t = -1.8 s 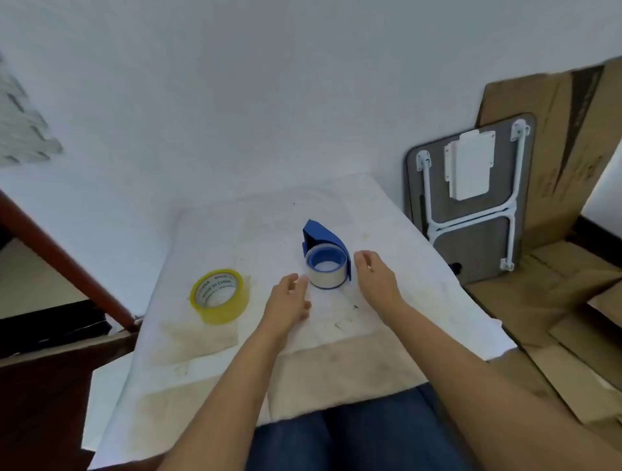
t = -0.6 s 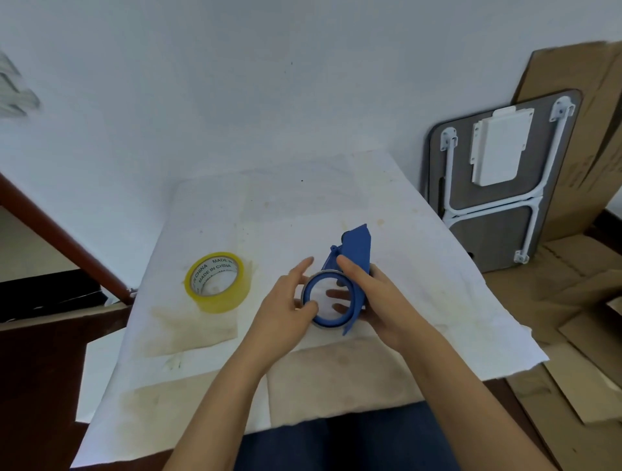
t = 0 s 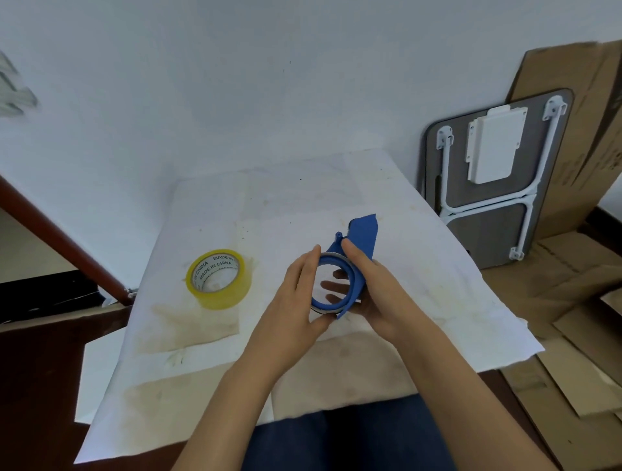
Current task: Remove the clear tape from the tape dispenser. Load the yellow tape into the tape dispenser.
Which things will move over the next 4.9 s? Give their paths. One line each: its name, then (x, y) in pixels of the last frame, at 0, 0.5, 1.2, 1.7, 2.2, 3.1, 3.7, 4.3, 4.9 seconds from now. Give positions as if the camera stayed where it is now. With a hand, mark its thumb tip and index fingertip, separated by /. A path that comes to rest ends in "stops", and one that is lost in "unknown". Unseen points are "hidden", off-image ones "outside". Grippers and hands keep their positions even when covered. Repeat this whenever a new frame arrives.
blue tape dispenser: (349, 264) (341, 266) (339, 265) (380, 243) (360, 221) (322, 257) (325, 275) (347, 274) (332, 278)
clear tape roll: (330, 284) (312, 281) (314, 276) (282, 257) (283, 221) stops
yellow tape roll: (219, 279) (219, 279) (219, 279) (219, 279) (219, 279) (220, 275) (227, 278) (297, 275) (287, 264)
left hand: (337, 308)/(319, 242) (308, 308)/(304, 241) (335, 292)/(291, 238) (304, 269)/(250, 223) (299, 235)/(273, 196) (248, 279)/(198, 235) (254, 290)/(195, 245) (305, 283)/(264, 239) (301, 273)/(262, 240)
right hand: (341, 245)/(334, 257) (340, 263)/(340, 260) (334, 264)/(339, 253) (375, 236)/(392, 231) (351, 214)/(373, 208) (318, 245)/(332, 244) (332, 259)/(342, 261) (351, 258)/(349, 263) (333, 266)/(341, 264)

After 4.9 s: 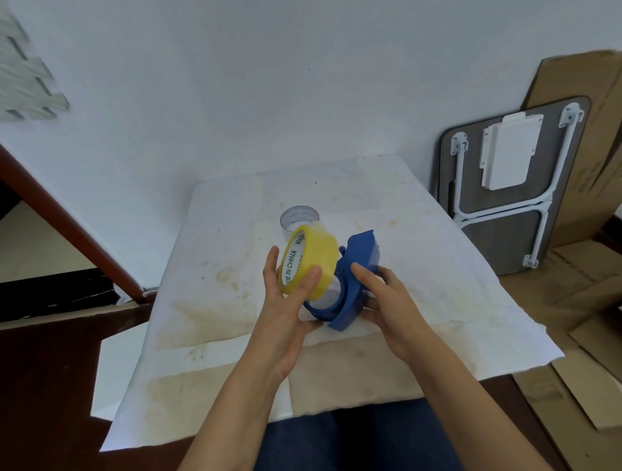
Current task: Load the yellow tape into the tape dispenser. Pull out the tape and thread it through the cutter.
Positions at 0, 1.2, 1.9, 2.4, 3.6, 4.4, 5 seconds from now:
blue tape dispenser: (350, 279) (347, 278) (352, 276) (358, 278) (338, 266) (331, 263) (332, 262)
yellow tape roll: (309, 262) (308, 270) (319, 277) (328, 292) (333, 305) (328, 304) (334, 304)
left hand: (324, 271)/(283, 239) (334, 286)/(279, 236) (340, 302)/(289, 238) (313, 280)/(298, 261) (336, 288)/(345, 286) (331, 285)/(340, 284) (334, 283)/(341, 280)
right hand: (352, 266)/(358, 266) (351, 267)/(350, 268) (357, 267)/(352, 265) (368, 271)/(358, 262) (375, 254)/(368, 242) (343, 260)/(350, 271) (350, 250)/(354, 256)

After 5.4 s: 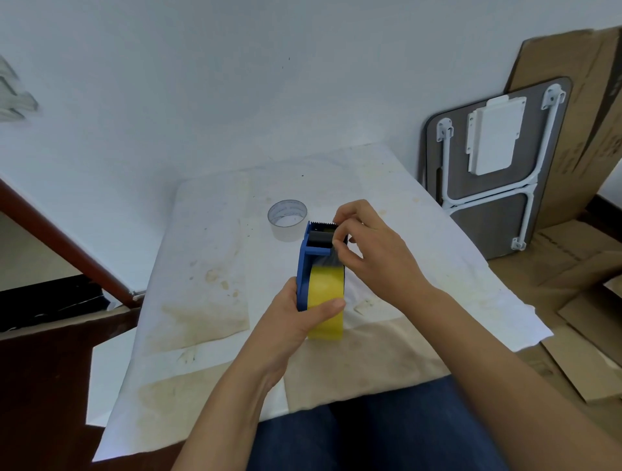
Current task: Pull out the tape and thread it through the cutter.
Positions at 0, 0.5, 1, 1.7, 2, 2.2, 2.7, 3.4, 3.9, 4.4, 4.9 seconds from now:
blue tape dispenser: (321, 260) (322, 262) (321, 260) (329, 266) (336, 268) (337, 269) (340, 265) (347, 260) (344, 245) (336, 256) (334, 260)
yellow tape roll: (326, 301) (318, 299) (317, 299) (322, 305) (330, 308) (329, 310) (332, 307) (334, 298) (321, 266) (306, 281) (307, 288)
left hand: (347, 297)/(332, 282) (327, 288)/(331, 286) (328, 288)/(331, 283) (334, 296)/(333, 290) (342, 314)/(341, 294) (348, 304)/(341, 293) (345, 308)/(343, 293) (359, 301)/(339, 284) (337, 276)/(319, 255) (323, 273)/(301, 255) (306, 270)/(303, 263)
right hand: (337, 240)/(340, 245) (343, 240)/(343, 246) (340, 246)/(342, 247) (347, 234)/(347, 238) (363, 226)/(365, 231) (364, 224)/(362, 229) (360, 225)/(364, 232) (376, 213)/(381, 222) (385, 199)/(384, 210) (374, 222)/(373, 223) (351, 217)/(328, 227)

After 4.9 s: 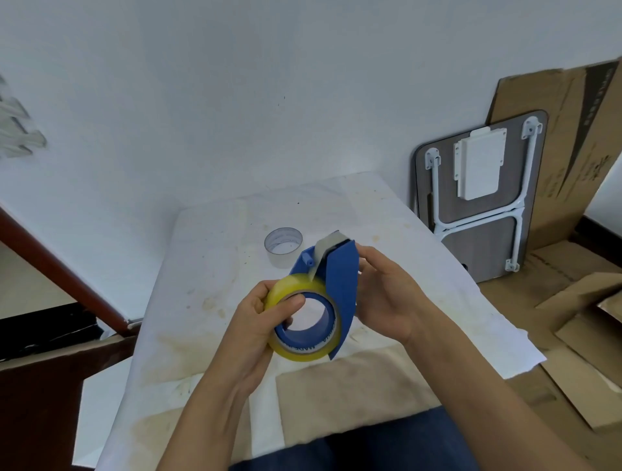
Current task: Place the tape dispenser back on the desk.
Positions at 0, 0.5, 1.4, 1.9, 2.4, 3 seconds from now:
blue tape dispenser: (328, 288) (339, 273) (341, 257) (336, 259) (352, 248) (347, 221)
yellow tape roll: (302, 318) (323, 306) hidden hidden hidden (374, 216)
left hand: (301, 299)/(298, 292) (317, 275)/(316, 277) (334, 240)/(315, 223) (285, 219)/(292, 216) (303, 252)/(301, 256) (303, 236)/(306, 230)
right hand: (344, 247)/(322, 256) (360, 233)/(331, 255) (338, 244)/(356, 238) (339, 255)/(352, 239) (345, 258)/(353, 228) (342, 230)/(346, 207)

